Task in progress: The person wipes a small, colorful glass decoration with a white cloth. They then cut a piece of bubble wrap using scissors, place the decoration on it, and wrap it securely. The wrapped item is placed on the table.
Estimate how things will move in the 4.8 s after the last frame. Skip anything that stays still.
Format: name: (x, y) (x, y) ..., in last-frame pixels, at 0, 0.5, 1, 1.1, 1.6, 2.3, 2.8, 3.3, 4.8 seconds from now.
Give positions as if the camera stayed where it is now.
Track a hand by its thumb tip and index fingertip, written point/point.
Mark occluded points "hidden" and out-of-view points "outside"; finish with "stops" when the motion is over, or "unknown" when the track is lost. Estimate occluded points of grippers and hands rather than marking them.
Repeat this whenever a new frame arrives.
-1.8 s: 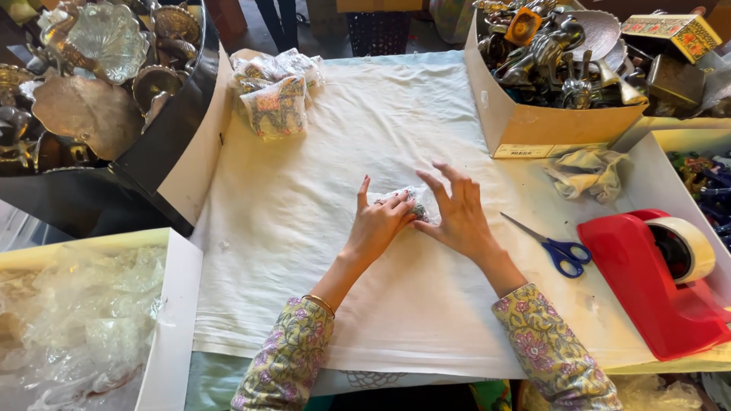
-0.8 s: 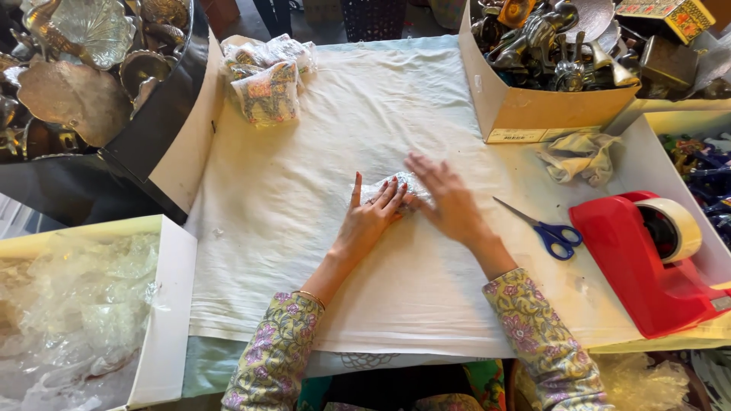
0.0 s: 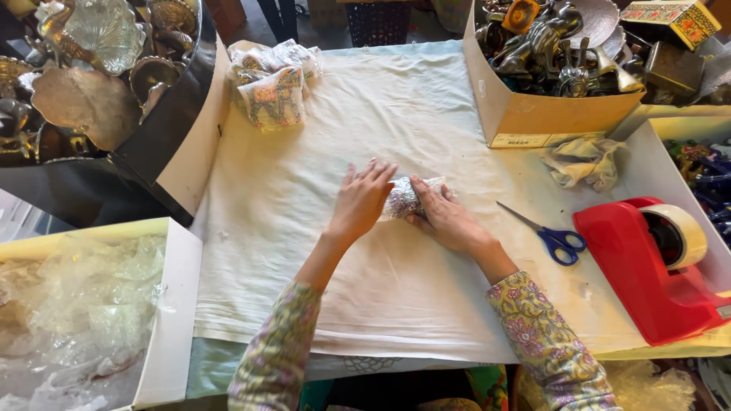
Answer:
small colorful decoration in bubble wrap: (402, 198) (394, 202) (397, 190) (404, 191) (399, 204) (399, 207) (404, 199) (411, 209) (401, 209)
left hand: (390, 185)/(393, 164) (399, 195)/(398, 177) (394, 186)/(395, 175) (402, 190)/(402, 179) (400, 186)/(401, 184) (393, 182)/(405, 189) (404, 197)/(405, 198) (413, 215)/(415, 213) (401, 191)/(402, 189)
right hand: (407, 220)/(414, 179) (410, 222)/(402, 180) (434, 177)/(440, 157) (427, 183)/(431, 164) (408, 210)/(403, 189) (399, 207)/(407, 187) (410, 199)/(413, 187) (414, 197)/(413, 196) (405, 209)/(408, 179)

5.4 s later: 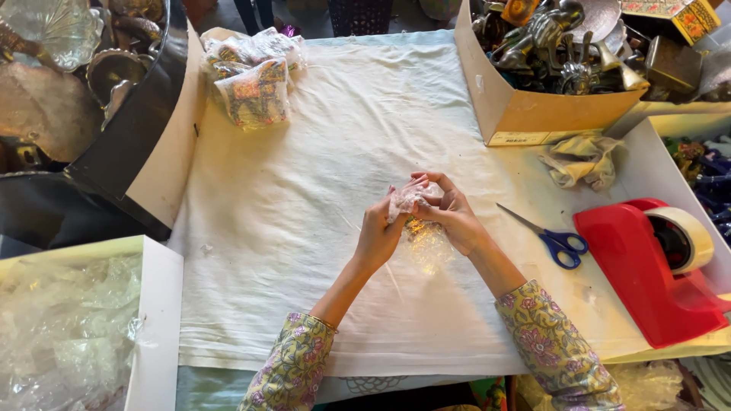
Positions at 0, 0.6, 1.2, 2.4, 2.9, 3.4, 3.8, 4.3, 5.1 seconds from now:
small colorful decoration in bubble wrap: (418, 212) (423, 213) (421, 213) (396, 179) (415, 170) (411, 174) (411, 175) (397, 185) (404, 196)
left hand: (411, 204)/(418, 189) (409, 224)/(429, 189) (424, 229)/(395, 173) (390, 189)/(388, 184) (401, 198)/(373, 172) (391, 195)/(386, 182) (397, 196)/(391, 192) (390, 199)/(388, 181) (406, 206)/(404, 195)
right hand: (416, 205)/(414, 175) (441, 191)/(409, 181) (427, 206)/(430, 171) (395, 207)/(395, 195) (413, 195)/(410, 196) (409, 198)/(407, 192) (415, 199)/(414, 195) (412, 201)/(405, 198) (413, 198)/(409, 189)

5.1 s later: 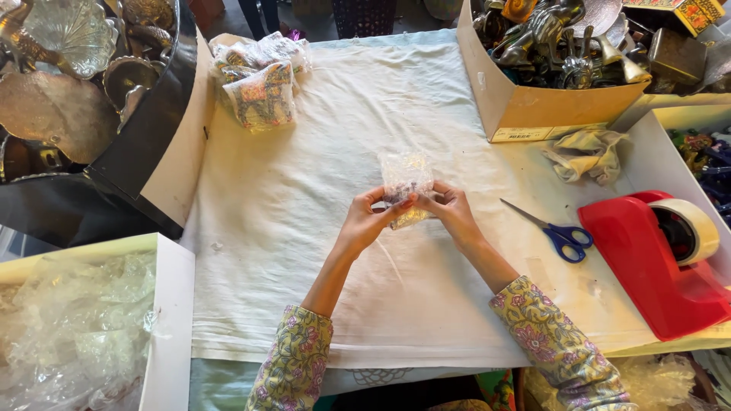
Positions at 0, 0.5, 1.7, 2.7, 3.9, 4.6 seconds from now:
small colorful decoration in bubble wrap: (407, 194) (416, 207) (415, 200) (396, 177) (410, 188) (427, 177)
left hand: (409, 204)/(407, 193) (410, 216)/(408, 199) (409, 206)/(407, 183) (403, 192)/(383, 165) (417, 206)/(402, 172) (403, 195)/(403, 196)
right hand: (416, 197)/(412, 188) (421, 207)/(412, 197) (424, 213)/(417, 203) (428, 184)/(437, 170) (429, 188)/(419, 178) (430, 186)/(445, 180)

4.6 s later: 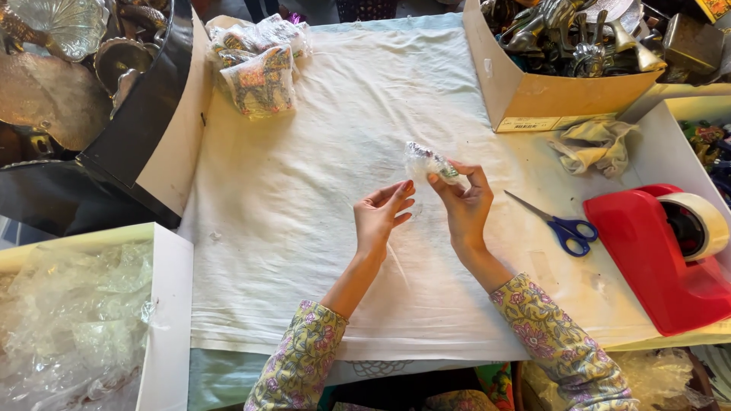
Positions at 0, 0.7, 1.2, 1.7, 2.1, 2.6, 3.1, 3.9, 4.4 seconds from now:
small colorful decoration in bubble wrap: (432, 166) (420, 168) (411, 171) (410, 173) (409, 174) (409, 174) (405, 176) (400, 174) (398, 176)
left hand: (407, 185)/(407, 185) (407, 187)/(410, 187) (408, 187)/(379, 172) (413, 187)/(410, 177) (409, 182)/(410, 178) (410, 184)/(406, 184) (408, 185)/(407, 178) (410, 185)/(403, 178) (407, 188)/(398, 182)
right hand: (435, 175)/(450, 169) (425, 182)/(438, 173) (430, 178)/(428, 177) (423, 179)/(416, 176) (422, 181)/(417, 176) (420, 182)/(418, 175) (425, 177)/(417, 178) (424, 176)/(418, 172) (422, 178)/(422, 180)

